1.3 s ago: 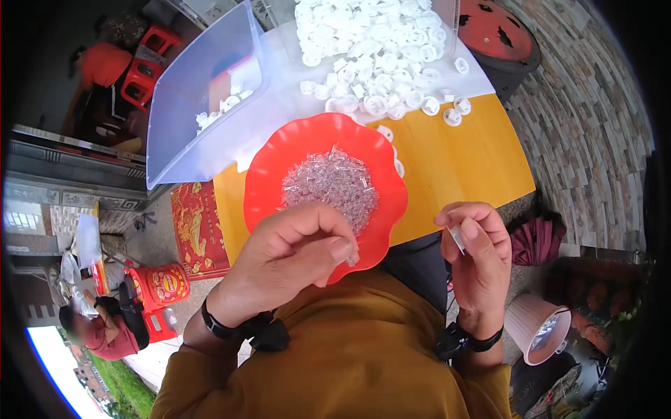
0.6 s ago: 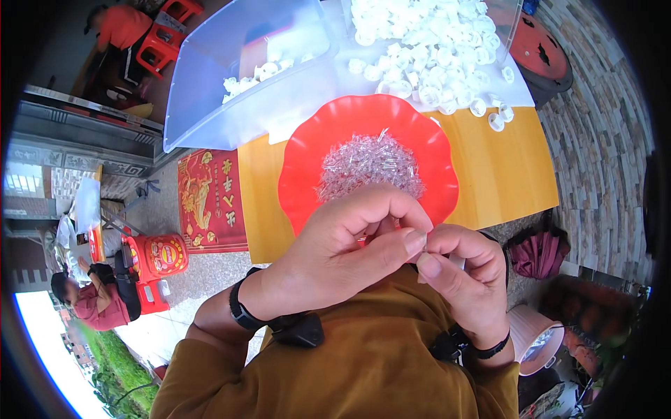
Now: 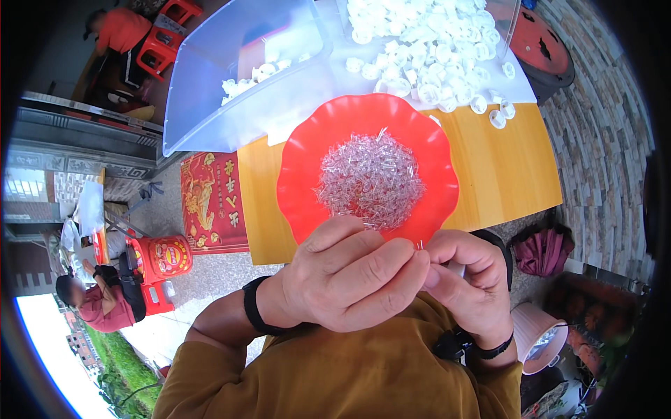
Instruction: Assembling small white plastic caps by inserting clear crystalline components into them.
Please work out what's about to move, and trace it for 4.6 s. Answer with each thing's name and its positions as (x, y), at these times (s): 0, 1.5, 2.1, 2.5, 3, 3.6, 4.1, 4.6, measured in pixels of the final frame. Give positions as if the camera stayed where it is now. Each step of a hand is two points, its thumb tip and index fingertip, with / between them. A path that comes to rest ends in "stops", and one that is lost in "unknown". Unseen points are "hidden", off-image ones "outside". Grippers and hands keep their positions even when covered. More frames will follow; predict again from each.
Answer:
white plastic cap: (455, 270) (459, 248) (466, 236) (455, 228) (455, 228) (452, 228) (451, 224) (457, 242)
clear two-pin component: (420, 247) (416, 230) hidden hidden hidden hidden (410, 216) (410, 227)
left hand: (405, 271)/(420, 258) (411, 245)/(409, 224) (406, 236)/(418, 226) (392, 222)/(406, 215) (399, 230)/(413, 222) (399, 238)/(413, 213) (405, 230)/(418, 202) (407, 240)/(413, 217)
right hand: (420, 273)/(423, 272) (442, 264)/(449, 225) (415, 240)/(432, 235) (416, 227)/(426, 229) (415, 232)/(426, 232) (417, 225)/(424, 229) (426, 223)/(428, 225) (427, 252)/(429, 239)

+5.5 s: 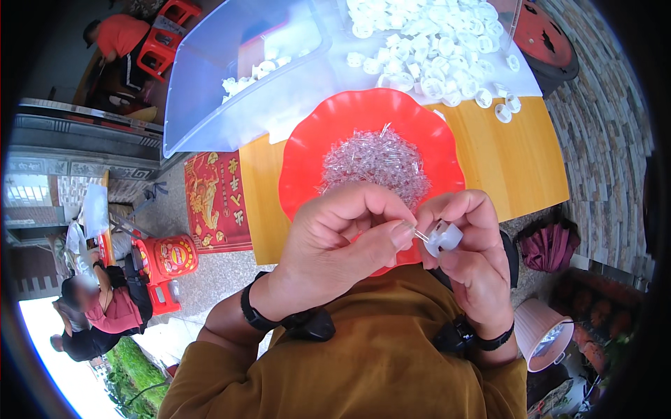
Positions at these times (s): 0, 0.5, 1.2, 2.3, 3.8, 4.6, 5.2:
white plastic cap: (443, 238) (438, 225) (432, 230) (436, 229) (449, 238) stops
clear two-pin component: (418, 234) (423, 239) (417, 238) (421, 250) (432, 244) (430, 248) (432, 250)
left hand: (398, 226)/(401, 220) (406, 228)/(412, 225) (405, 227)/(408, 223) (408, 240)/(413, 238) (415, 253)/(420, 231) (413, 256)/(429, 237) (412, 256)/(428, 238)
right hand: (438, 255)/(449, 216) (442, 241)/(432, 213) (432, 249)/(442, 190) (448, 246)/(449, 213) (484, 241)/(439, 203) (483, 243)/(436, 208) (481, 241)/(435, 209)

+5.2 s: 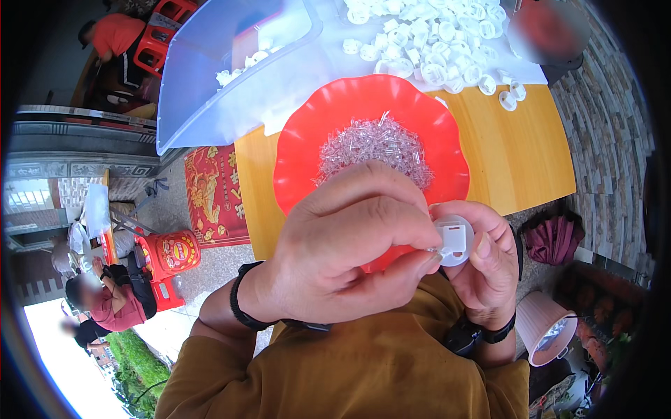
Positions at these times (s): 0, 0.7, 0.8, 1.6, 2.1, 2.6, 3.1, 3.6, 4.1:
white plastic cap: (452, 240) (451, 240) (451, 240) (447, 240) (437, 242) (437, 234) (437, 231) (444, 234) (449, 233)
clear two-pin component: (435, 249) (436, 251) (435, 252) (428, 255) (423, 257) (417, 243) (416, 235) (425, 245) (434, 241)
left hand: (413, 255)/(431, 237) (413, 254)/(430, 238) (412, 253)/(430, 237) (405, 254)/(433, 246) (399, 254)/(421, 246) (402, 253)/(409, 231) (401, 245)/(406, 228) (409, 249)/(421, 238) (410, 240)/(429, 228)
right hand: (488, 240)/(438, 203) (484, 241)/(439, 201) (483, 243)/(440, 201) (477, 244)/(442, 204) (460, 245)/(432, 208) (464, 224)/(427, 200) (459, 218)/(421, 208) (443, 235)/(431, 212) (472, 220)/(435, 209)

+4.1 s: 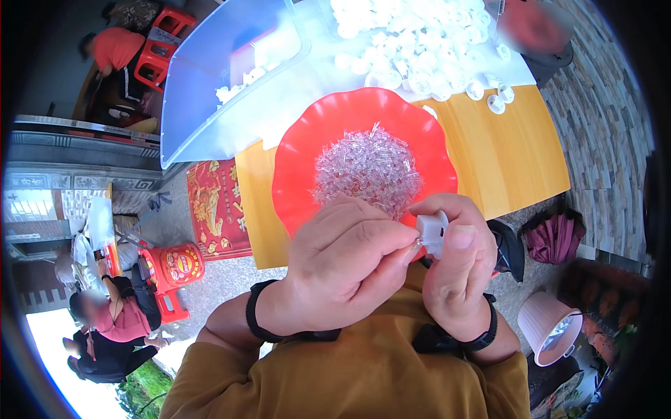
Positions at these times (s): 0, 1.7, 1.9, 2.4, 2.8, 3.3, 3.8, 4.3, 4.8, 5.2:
white plastic cap: (496, 104) (496, 104) (496, 104) (493, 112) (488, 176) (394, 246) (378, 256) (389, 261) (395, 260) (398, 260)
clear two-pin component: hidden hidden hidden hidden hidden (363, 237) (377, 251) (376, 253) (383, 256) (390, 256)
left hand: (397, 242)/(411, 229) (208, 99)/(207, 103) (212, 98)/(212, 100) (350, 204)/(349, 197) (346, 200)/(345, 194) (360, 220)/(367, 205) (365, 247)/(366, 227) (365, 252)/(366, 235) (374, 257)/(377, 237) (378, 265)/(381, 244)
right hand: (452, 219)/(420, 212) (491, 155)/(486, 152) (506, 125)/(510, 120) (499, 118)/(502, 112) (501, 185)/(498, 170) (425, 263)/(422, 217) (408, 275)/(403, 238) (412, 282)/(411, 248) (415, 283)/(417, 251) (416, 281)/(421, 255)

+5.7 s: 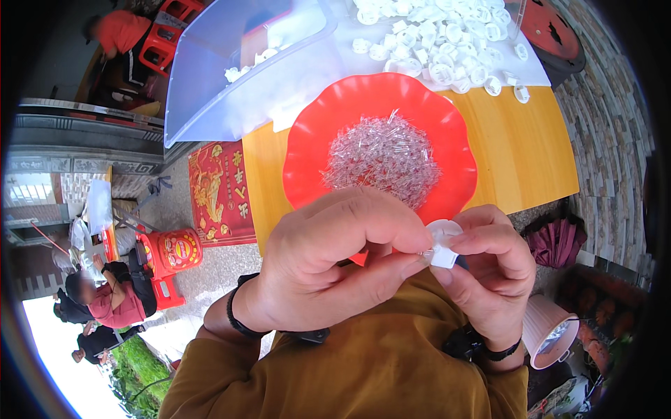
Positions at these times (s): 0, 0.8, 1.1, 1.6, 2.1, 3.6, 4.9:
left hand: (393, 265)/(412, 246) (397, 262)/(416, 244) (397, 259)/(413, 240) (397, 262)/(413, 244) (401, 260)/(417, 240) (398, 258)/(416, 243) (403, 253)/(423, 232)
right hand: (440, 271)/(450, 245) (436, 273)/(453, 236) (436, 269)/(450, 237) (435, 263)/(451, 240) (435, 273)/(456, 239) (437, 270)/(454, 242) (442, 276)/(459, 230)

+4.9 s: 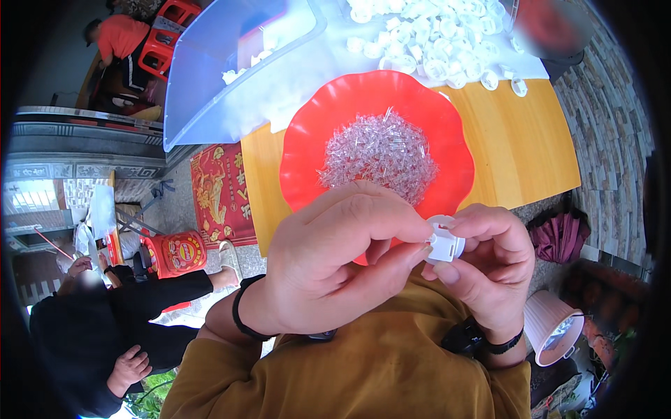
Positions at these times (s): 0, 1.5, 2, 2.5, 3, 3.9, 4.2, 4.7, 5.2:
white plastic cap: (443, 241) (451, 232) (450, 229) (451, 222) (453, 225) (450, 227) (452, 231) (457, 236) (458, 239)
clear two-pin component: (429, 242) (434, 218) (434, 216) (435, 211) hidden hidden hidden hidden hidden
left hand: (397, 251)/(415, 230) (418, 232)/(423, 207) (424, 236)/(423, 209) (429, 232)/(423, 202) unknown
right hand: (437, 274)/(453, 227) (454, 272)/(453, 197) (463, 251)/(462, 195) (451, 261)/(465, 180) (459, 252)/(468, 182) (450, 255)/(467, 198) (451, 265)/(470, 209) (455, 271)/(472, 213) (468, 264)/(469, 207)

